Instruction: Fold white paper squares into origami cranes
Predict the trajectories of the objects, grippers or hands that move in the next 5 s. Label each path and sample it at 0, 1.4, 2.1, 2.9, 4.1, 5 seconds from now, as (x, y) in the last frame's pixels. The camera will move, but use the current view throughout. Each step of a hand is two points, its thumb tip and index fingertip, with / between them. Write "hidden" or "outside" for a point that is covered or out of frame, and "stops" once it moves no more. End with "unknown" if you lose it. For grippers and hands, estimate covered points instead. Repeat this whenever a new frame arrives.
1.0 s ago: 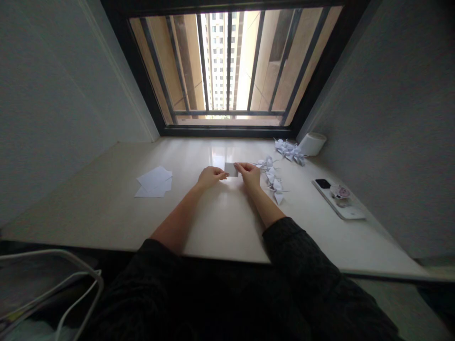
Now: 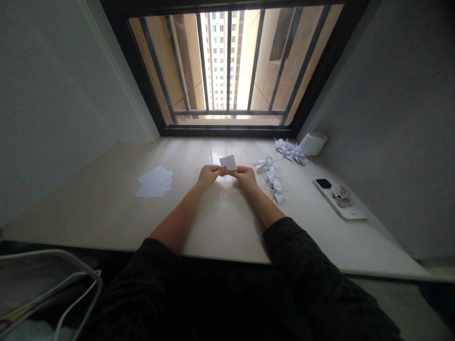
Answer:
left hand: (227, 168)/(227, 172) (227, 169)/(226, 172) (224, 165)/(225, 169) (226, 164)/(227, 169) (223, 168)/(223, 162) (226, 170)/(225, 170)
right hand: (227, 172)/(228, 172) (233, 165)/(231, 171) (228, 170)/(230, 172) (229, 167)/(230, 172) (223, 171)/(225, 161) (228, 167)/(229, 165)

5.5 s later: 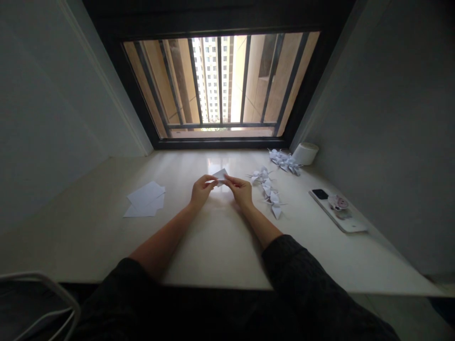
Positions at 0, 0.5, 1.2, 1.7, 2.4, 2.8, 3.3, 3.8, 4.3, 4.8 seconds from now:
partly folded white paper square: (220, 176) (218, 176) (218, 175) (218, 175) (218, 176) (218, 176) (219, 176) (220, 177) (218, 178) (223, 189)
right hand: (224, 181)/(226, 175) (224, 181)/(224, 175) (224, 181)/(225, 178) (225, 181)/(226, 177) (227, 181)/(226, 177) (226, 181)/(226, 177) (224, 181)/(226, 176) (224, 182)/(228, 179) (224, 184)/(225, 181) (223, 186)/(221, 183)

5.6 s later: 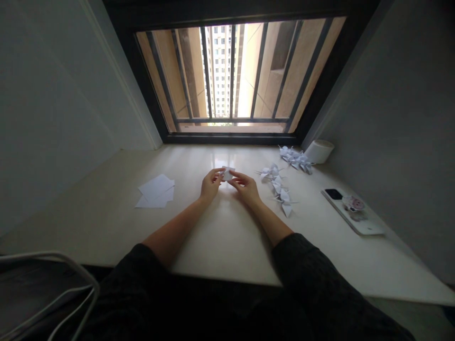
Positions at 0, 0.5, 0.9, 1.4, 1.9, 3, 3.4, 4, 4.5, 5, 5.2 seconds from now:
left hand: (225, 175)/(226, 171) (225, 175)/(227, 172) (228, 176)/(229, 170) (231, 179)/(231, 172) (231, 178)/(231, 172) (228, 176)/(227, 171) (227, 175)/(227, 170) (228, 176)/(227, 169) (230, 177)/(221, 167) (230, 177)/(230, 179) (231, 177)/(231, 179)
right hand: (229, 181)/(229, 172) (227, 184)/(227, 175) (229, 180)/(230, 172) (236, 175)/(234, 176) (238, 173)/(234, 177) (234, 176)/(234, 175) (234, 176)/(234, 175) (236, 176)/(237, 174) (236, 175)/(246, 180) stops

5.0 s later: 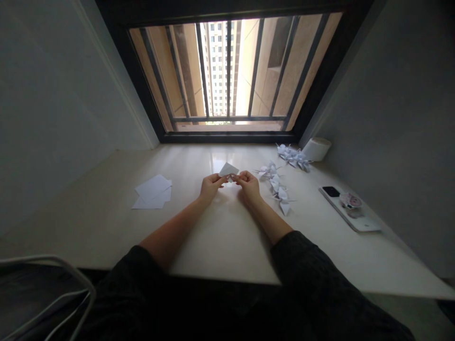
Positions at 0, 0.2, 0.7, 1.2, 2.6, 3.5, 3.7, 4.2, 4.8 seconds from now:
left hand: (228, 177)/(228, 178) (228, 176)/(228, 178) (228, 176)/(231, 181) (228, 176)/(233, 180) (231, 178)/(233, 180) (228, 177)/(226, 169) stops
right hand: (233, 176)/(241, 179) (233, 176)/(241, 178) (237, 172)/(244, 176) (237, 172)/(241, 174) (238, 175)/(239, 168) (229, 178)/(231, 174) stops

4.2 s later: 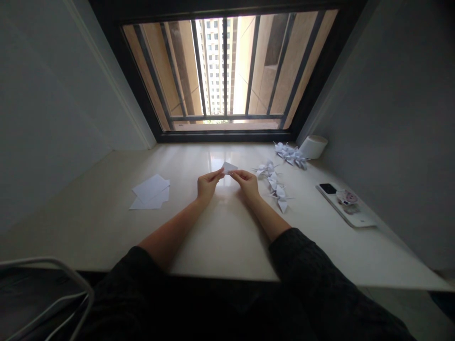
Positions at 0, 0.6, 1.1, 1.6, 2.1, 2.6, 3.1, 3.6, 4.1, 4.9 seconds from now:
right hand: (231, 174)/(231, 172) (231, 173)/(232, 172) (231, 173)/(233, 171) (233, 173)/(235, 172) (231, 175)/(233, 173) (231, 174)/(233, 173) (231, 177)/(236, 171) (236, 171)/(239, 170) (237, 171)/(241, 167) (229, 175)/(228, 169)

